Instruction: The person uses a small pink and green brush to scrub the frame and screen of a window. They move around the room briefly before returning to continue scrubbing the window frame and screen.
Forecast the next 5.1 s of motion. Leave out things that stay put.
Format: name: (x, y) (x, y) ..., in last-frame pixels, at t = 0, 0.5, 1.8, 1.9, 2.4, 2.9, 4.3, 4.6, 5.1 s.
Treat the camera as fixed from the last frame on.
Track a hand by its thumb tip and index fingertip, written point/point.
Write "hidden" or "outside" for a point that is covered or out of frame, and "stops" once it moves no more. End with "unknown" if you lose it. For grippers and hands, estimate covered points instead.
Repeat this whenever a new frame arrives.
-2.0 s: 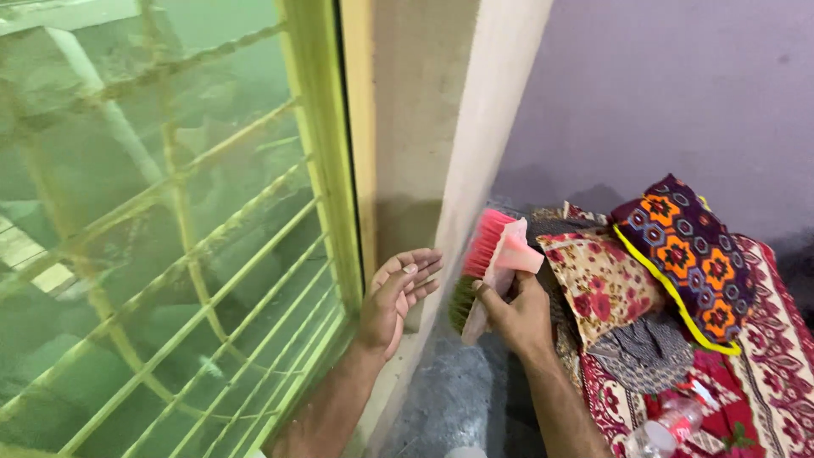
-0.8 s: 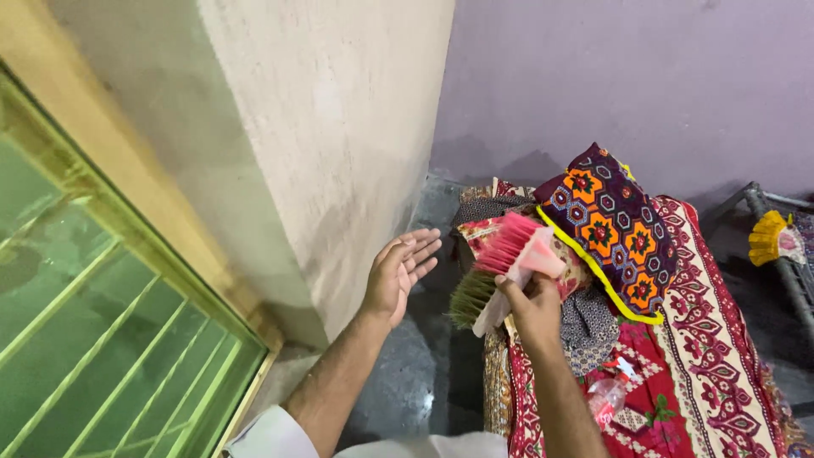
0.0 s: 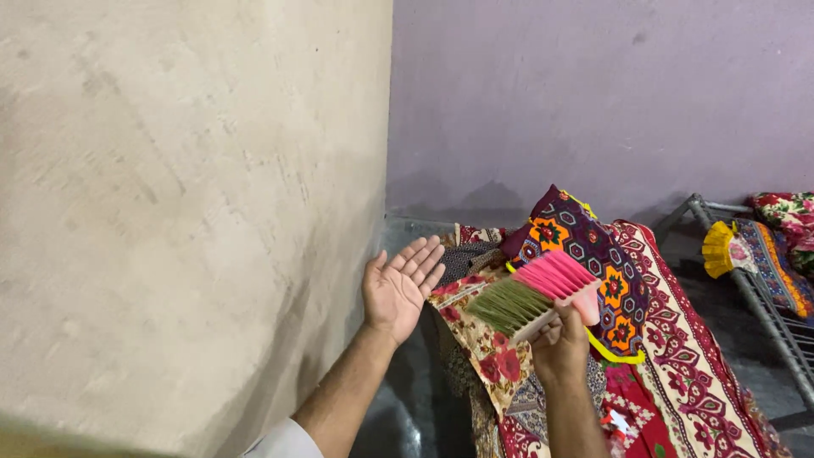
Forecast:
pink and green hand brush: (538, 296) (553, 238) (531, 172) (531, 173) (545, 183) (576, 216) (705, 253) (741, 277) (804, 266)
left hand: (383, 254)/(423, 241) (413, 200)/(446, 191) (425, 125)/(444, 124) (425, 125)/(444, 124) (438, 128)/(457, 126) (478, 145)/(498, 147) (623, 150)/(648, 161) (656, 158)/(680, 170) (723, 160)/(750, 173)
right hand: (558, 305)/(558, 307) (571, 245)/(568, 246) (548, 178)/(544, 175) (549, 180)/(545, 179) (563, 190)/(559, 190) (594, 224)/(589, 223) (723, 270)/(719, 271) (761, 298)/(751, 296) outside

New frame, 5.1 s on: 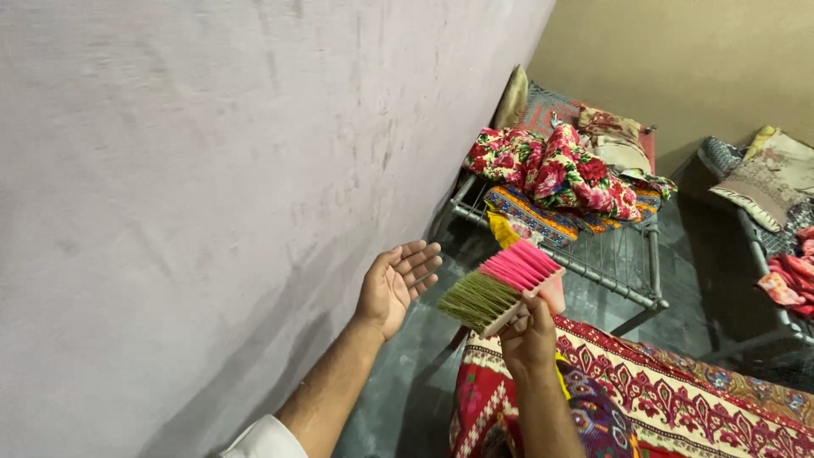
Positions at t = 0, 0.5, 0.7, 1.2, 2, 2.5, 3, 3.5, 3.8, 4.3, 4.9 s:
pink and green hand brush: (505, 286) (509, 218) (518, 195) (541, 165) (565, 144) (582, 136) (632, 154) (681, 204) (722, 228) (781, 252) outside
left hand: (395, 252)/(422, 246) (425, 166)/(448, 163) (442, 139)/(463, 140) (494, 102)/(513, 105) (523, 84)/(539, 89) (544, 82)/(560, 88) (602, 99)/(616, 105) (666, 151)/(679, 159) (707, 177)/(721, 188) (762, 201)/(777, 213) (811, 229)/outside
right hand: (528, 298)/(523, 289) (529, 227)/(531, 230) (536, 202)/(530, 198) (555, 172)/(552, 169) (576, 150)/(573, 147) (592, 143)/(589, 141) (640, 160)/(636, 158) (686, 210)/(676, 208) (727, 235)/(722, 233) (790, 259)/(778, 258) outside

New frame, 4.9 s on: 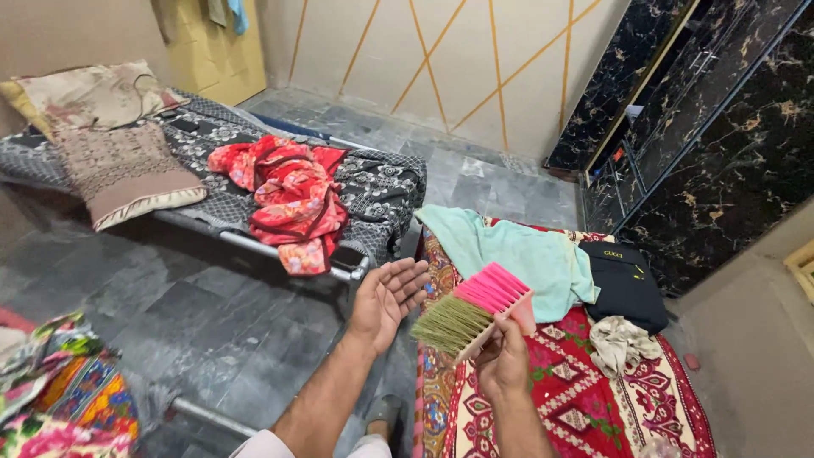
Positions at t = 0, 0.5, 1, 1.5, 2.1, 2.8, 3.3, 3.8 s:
pink and green hand brush: (477, 310) (492, 259) (513, 211) (522, 169) (517, 138) (516, 116) (509, 114) (504, 108)
left hand: (385, 269)/(410, 262) (421, 199)/(442, 202) (445, 162)/(462, 164) (462, 124)/(477, 128) (465, 98)/(478, 101) (464, 82)/(476, 85) (460, 76)/(472, 79) (458, 76)/(469, 78)
right hand: (501, 319)/(495, 320) (512, 270)/(507, 269) (529, 221)/(522, 216) (536, 175)/(531, 173) (529, 141)/(525, 139) (526, 119)/(522, 117) (520, 117)/(515, 115) (515, 111)/(511, 109)

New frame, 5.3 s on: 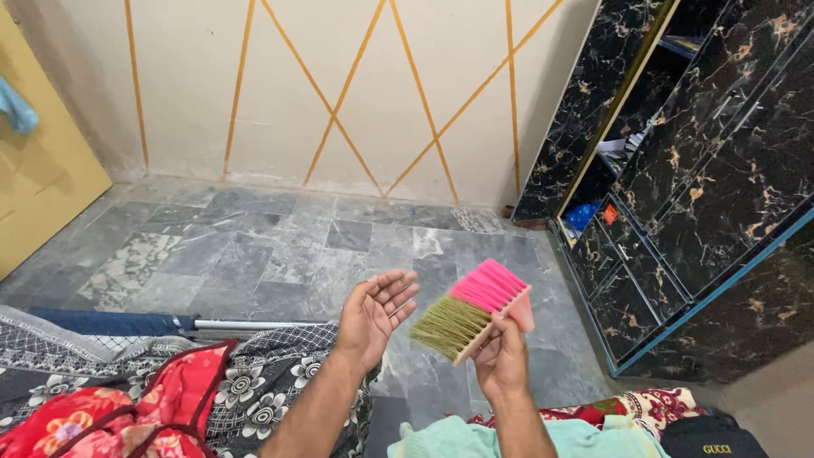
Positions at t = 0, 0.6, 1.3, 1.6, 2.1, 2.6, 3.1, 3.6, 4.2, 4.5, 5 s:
pink and green hand brush: (474, 309) (452, 282) (417, 205) (406, 180) (397, 164) (384, 159) (347, 136) (288, 146) (238, 105) (207, 94) (86, 152)
left hand: (372, 282)/(399, 273) (352, 262)/(379, 253) (337, 187)/(359, 181) (330, 159)/(350, 155) (328, 139)/(346, 135) (317, 132)/(335, 129) (266, 111)/(289, 108) (182, 120)/(213, 115) (112, 75)/(149, 72) (33, 62)/(73, 58) outside
right hand: (499, 319)/(490, 309) (473, 290)/(468, 284) (435, 210)/(427, 205) (422, 185)/(416, 179) (413, 167)/(407, 165) (401, 162)/(395, 160) (366, 139)/(361, 139) (311, 148)/(309, 152) (267, 111)/(259, 111) (234, 98)/(225, 93) (120, 135)/(105, 142)

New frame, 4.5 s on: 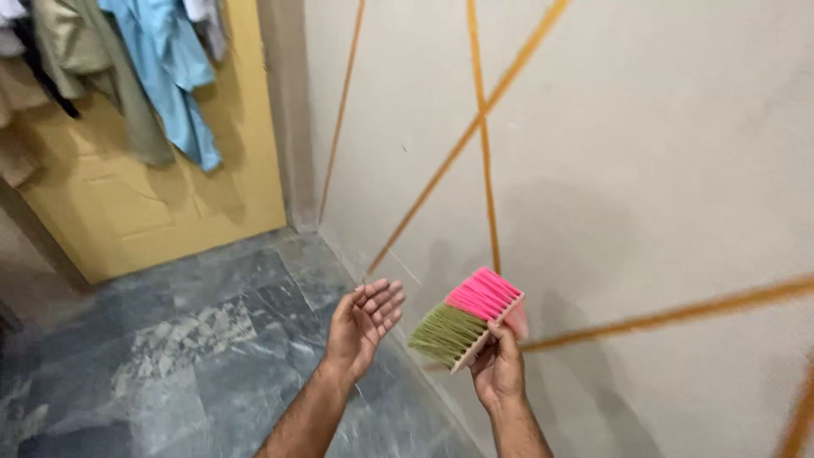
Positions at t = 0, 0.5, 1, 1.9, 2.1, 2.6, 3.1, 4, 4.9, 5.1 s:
pink and green hand brush: (471, 317) (361, 361) (253, 434) (204, 370) (188, 370) outside outside outside outside outside
left hand: (359, 291)/(384, 284) (229, 456)/(255, 418) outside outside/(118, 423) outside/(93, 431) outside outside outside outside outside
right hand: (494, 327)/(488, 318) (389, 350)/(377, 351) (281, 406)/(266, 414) (231, 348)/(218, 350) (216, 347)/(200, 351) (110, 424)/(92, 434) outside outside outside outside

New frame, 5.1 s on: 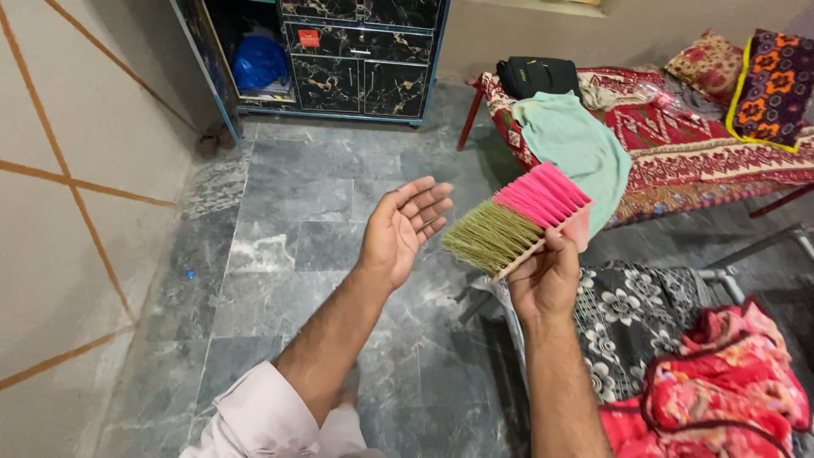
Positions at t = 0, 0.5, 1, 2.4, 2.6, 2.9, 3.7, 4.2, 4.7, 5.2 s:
pink and green hand brush: (521, 220) (472, 143) (481, 85) (507, 3) outside outside outside outside outside outside
left hand: (404, 189)/(430, 180) (377, 94)/(401, 93) (404, 38)/(422, 38) outside outside outside outside outside outside outside
right hand: (556, 234)/(546, 219) (500, 154)/(495, 144) (502, 93)/(499, 85) (520, 3)/(519, 2) outside outside outside outside outside outside

